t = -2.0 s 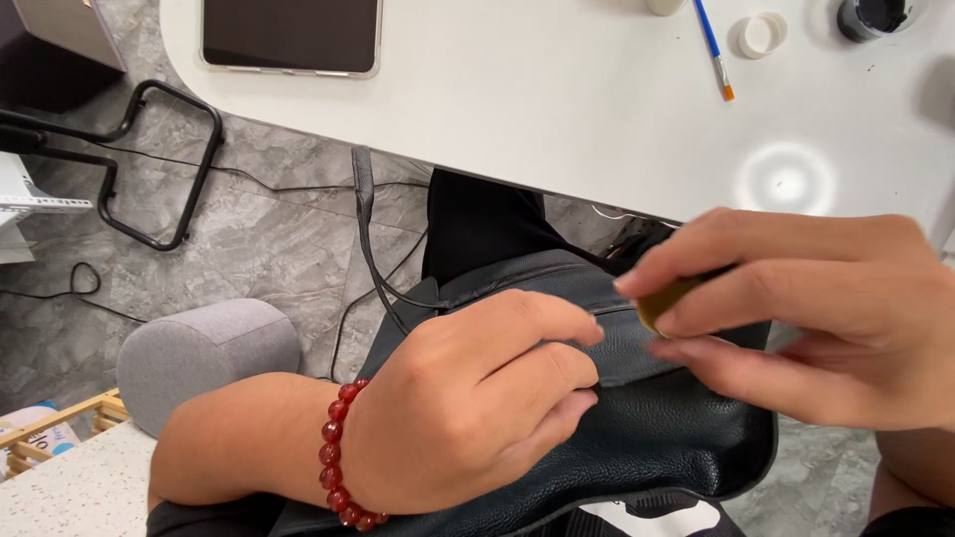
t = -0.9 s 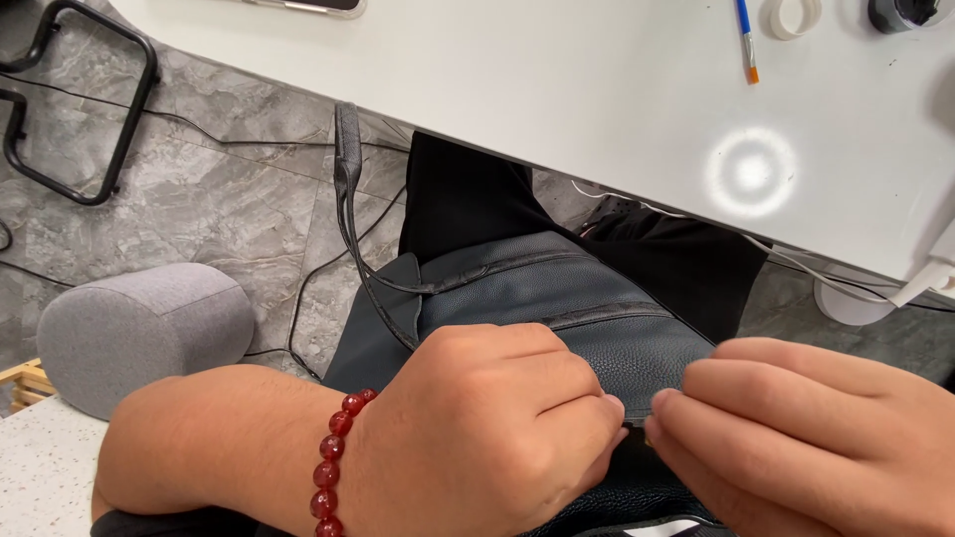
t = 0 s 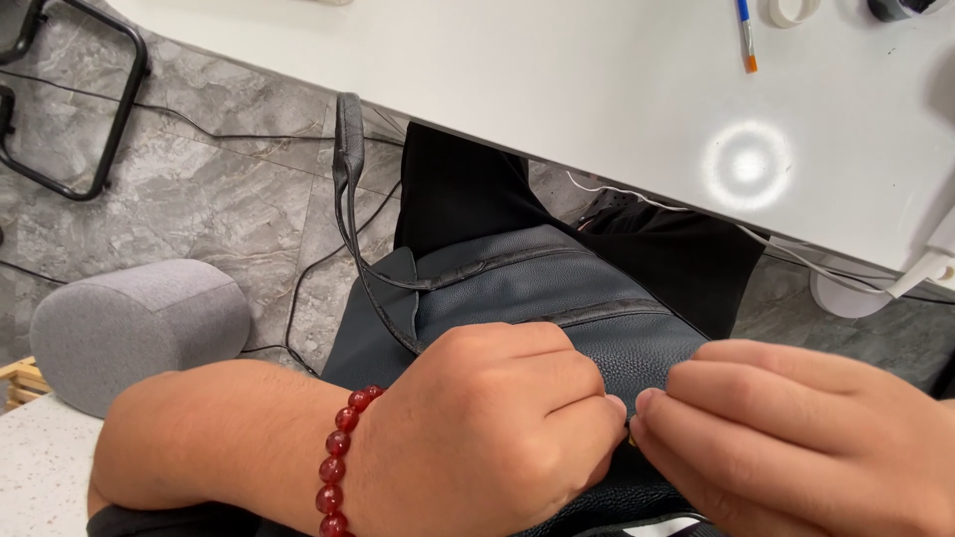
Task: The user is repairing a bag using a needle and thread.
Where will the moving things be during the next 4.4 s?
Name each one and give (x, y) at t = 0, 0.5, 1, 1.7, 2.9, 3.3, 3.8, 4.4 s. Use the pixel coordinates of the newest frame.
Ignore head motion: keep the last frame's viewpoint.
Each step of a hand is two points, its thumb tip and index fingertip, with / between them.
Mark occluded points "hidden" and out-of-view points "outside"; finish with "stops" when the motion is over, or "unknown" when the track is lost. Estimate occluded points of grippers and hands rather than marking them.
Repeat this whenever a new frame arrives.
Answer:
dark blue-gray leather handbag: (564, 328) (566, 330) (562, 331) (565, 331) (563, 331) (561, 333) (539, 337) (521, 359)
small black and yellow sandpaper piece: (633, 439) (672, 419) (636, 443) (652, 448) (694, 411) (641, 442) (634, 439) (637, 469)
left hand: (605, 440)/(570, 443) (618, 443)/(597, 427) (616, 441)/(589, 432) (614, 429)/(582, 434) (616, 440)/(583, 431) (615, 442)/(575, 436) (601, 424)/(583, 425) (585, 421)/(567, 447)
right hand: (633, 418)/(653, 408) (683, 453)/(686, 396) (638, 458)/(658, 427) (645, 461)/(670, 438) (698, 432)/(703, 390) (683, 468)/(649, 415) (675, 470)/(640, 425) (677, 507)/(645, 445)

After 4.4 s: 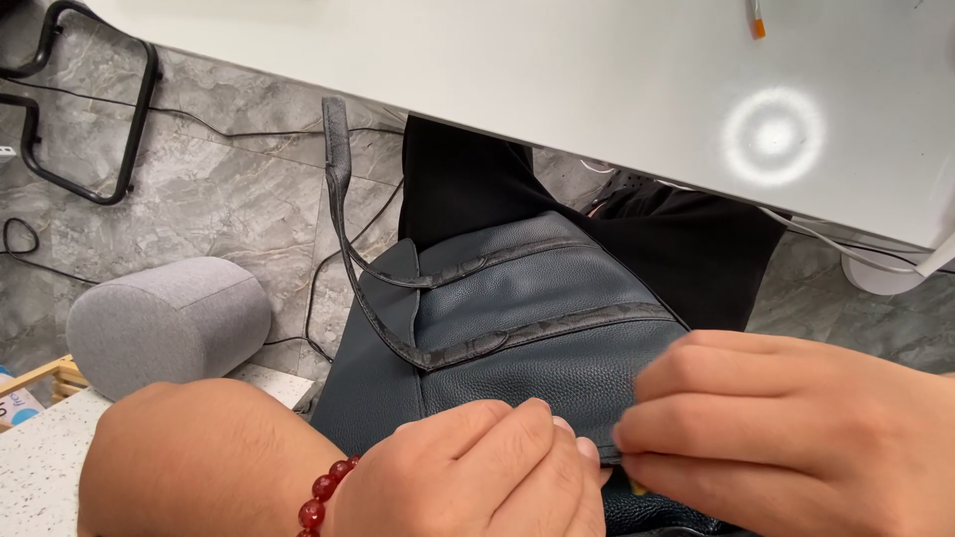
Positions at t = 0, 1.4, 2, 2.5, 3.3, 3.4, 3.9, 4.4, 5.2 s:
small black and yellow sandpaper piece: (637, 482) (613, 465) (619, 457) (688, 444) (632, 483) (662, 470) (777, 422) (725, 488) (646, 462)
left hand: (583, 431)/(562, 461) (582, 441)/(560, 478) (574, 430)/(554, 471) (585, 440)/(557, 473) (578, 443)/(574, 473) (587, 458)/(555, 484) (560, 498)/(563, 483) (570, 461)/(556, 484) (584, 483)/(547, 474)
right hand: (679, 523)/(646, 458) (646, 498)/(620, 440) (641, 483)/(648, 434) (702, 480)/(693, 421) (665, 511)/(639, 468) (664, 495)/(663, 464) (780, 433)/(780, 413) (727, 490)/(736, 478) (656, 465)/(665, 438)

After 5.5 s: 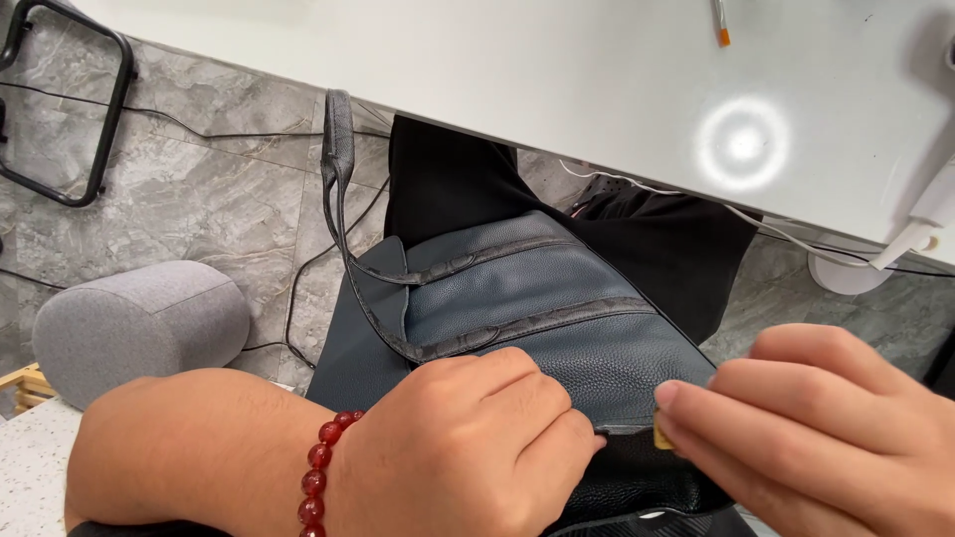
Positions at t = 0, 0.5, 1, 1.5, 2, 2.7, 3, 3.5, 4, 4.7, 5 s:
dark blue-gray leather handbag: (515, 340) (524, 333) (529, 331) (535, 332) (537, 332) (536, 333) (537, 335) (539, 351) (566, 349) (552, 354) (543, 359)
small black and yellow sandpaper piece: (662, 433) (621, 452) (608, 463) (641, 434) (631, 435) (636, 441) (642, 444) (861, 345) (820, 320) (779, 324) (771, 385)
left hand: (589, 450)/(556, 443) (564, 443)/(533, 457) (580, 439)/(545, 442) (593, 444)/(552, 447) (594, 446)/(559, 437) (592, 452)/(558, 440) (587, 456)/(549, 448) (578, 461)/(544, 447) (592, 458)/(567, 442) (587, 426)/(588, 436) (570, 421)/(573, 438)
right hand: (666, 439)/(668, 413) (660, 433)/(636, 433) (657, 451)/(647, 447) (657, 452)/(644, 404) (644, 423)/(646, 404) (649, 437)/(654, 405) (647, 441)/(656, 413) (872, 346)/(843, 331) (844, 318)/(830, 297) (794, 320)/(778, 308) (776, 401)/(764, 366)

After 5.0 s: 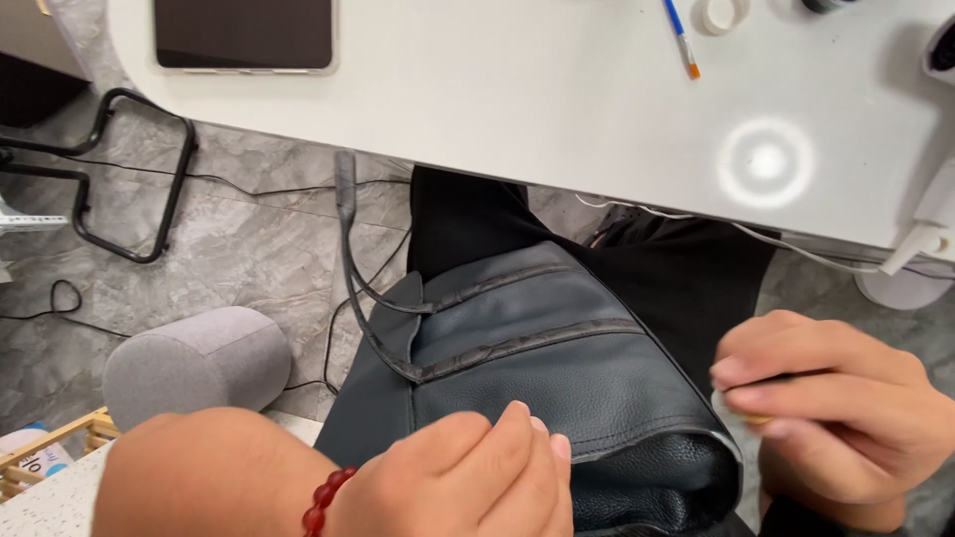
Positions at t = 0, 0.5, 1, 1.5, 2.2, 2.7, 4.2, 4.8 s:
dark blue-gray leather handbag: (522, 380) (509, 357) (546, 375) (570, 386) (565, 378) (552, 380) (487, 373) (487, 378)
small black and yellow sandpaper piece: (758, 406) (656, 393) (641, 345) (609, 378) (616, 361) (629, 376) (677, 463) (654, 478)
left hand: (548, 440)/(548, 456) (567, 472)/(603, 413) (558, 500)/(596, 445) (559, 477)/(574, 441) (549, 484)/(582, 449) (568, 487)/(582, 455) (571, 469)/(563, 476) (583, 482)/(551, 496)
right hand: (764, 421)/(751, 386) (666, 395)/(660, 368) (667, 345)/(645, 339) (632, 390)/(618, 376) (642, 355)/(615, 360) (652, 380)/(629, 376) (652, 458)/(669, 433) (689, 527)/(665, 467)

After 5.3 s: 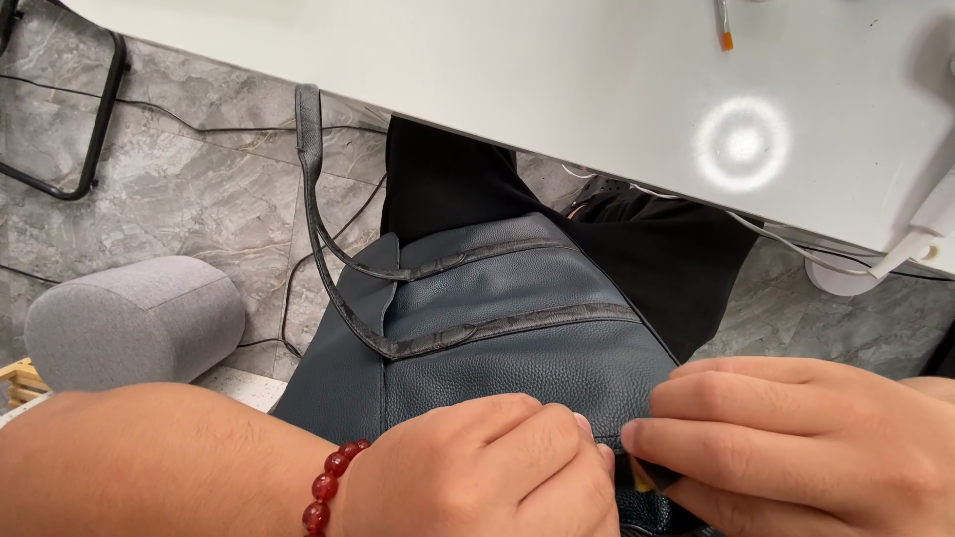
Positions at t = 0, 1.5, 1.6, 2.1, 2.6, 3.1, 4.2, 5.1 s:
dark blue-gray leather handbag: (485, 361) (495, 361) (496, 356) (511, 359) (489, 363) (485, 363) (485, 358) (538, 351)
small black and yellow sandpaper piece: (651, 474) (650, 467) (627, 460) (751, 425) (654, 463) (663, 470) (740, 492) (624, 270)
left hand: (566, 469)/(548, 494) (583, 454)/(575, 476) (580, 462)/(583, 468) (603, 457)/(587, 470) (575, 465)/(569, 474) (576, 451)/(571, 479) (571, 461)/(554, 453) (540, 419)/(549, 376)
right hand: (684, 510)/(672, 470) (660, 473)/(684, 461) (638, 460)/(641, 443) (729, 436)/(741, 410) (662, 490)/(660, 442) (664, 460)/(665, 425) (716, 480)/(756, 484) (651, 274)/(638, 273)

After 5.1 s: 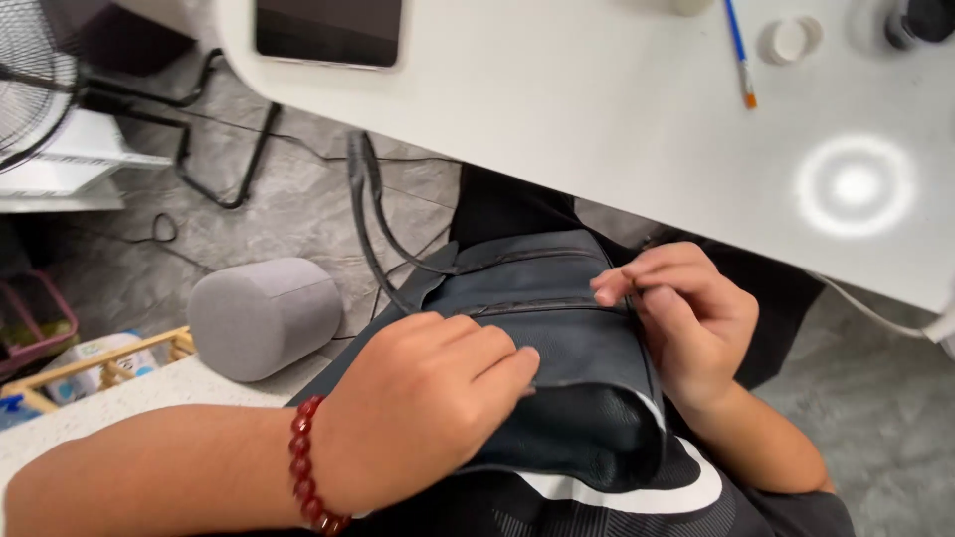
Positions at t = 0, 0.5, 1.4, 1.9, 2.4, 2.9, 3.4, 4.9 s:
dark blue-gray leather handbag: (522, 340) (478, 380) (449, 364) (437, 361) (435, 358) (441, 356) (448, 354) (462, 366)
small black and yellow sandpaper piece: (633, 289) (614, 430) (641, 463) (623, 461) (620, 460) (624, 463) (624, 471) hidden
left hand: (519, 401)/(528, 362) (479, 411)/(488, 402) (557, 481)/(576, 466) (554, 476)/(580, 461) (554, 478)/(574, 446) (558, 483)/(582, 450) (569, 490)/(583, 444) (576, 486)/(604, 467)
right hand: (660, 295)/(645, 292) (625, 424)/(619, 418) (620, 464)/(625, 447) (637, 483)/(612, 455) (633, 492)/(607, 456) (631, 490)/(615, 453) (635, 505)/(611, 462) (738, 243)/(737, 238)

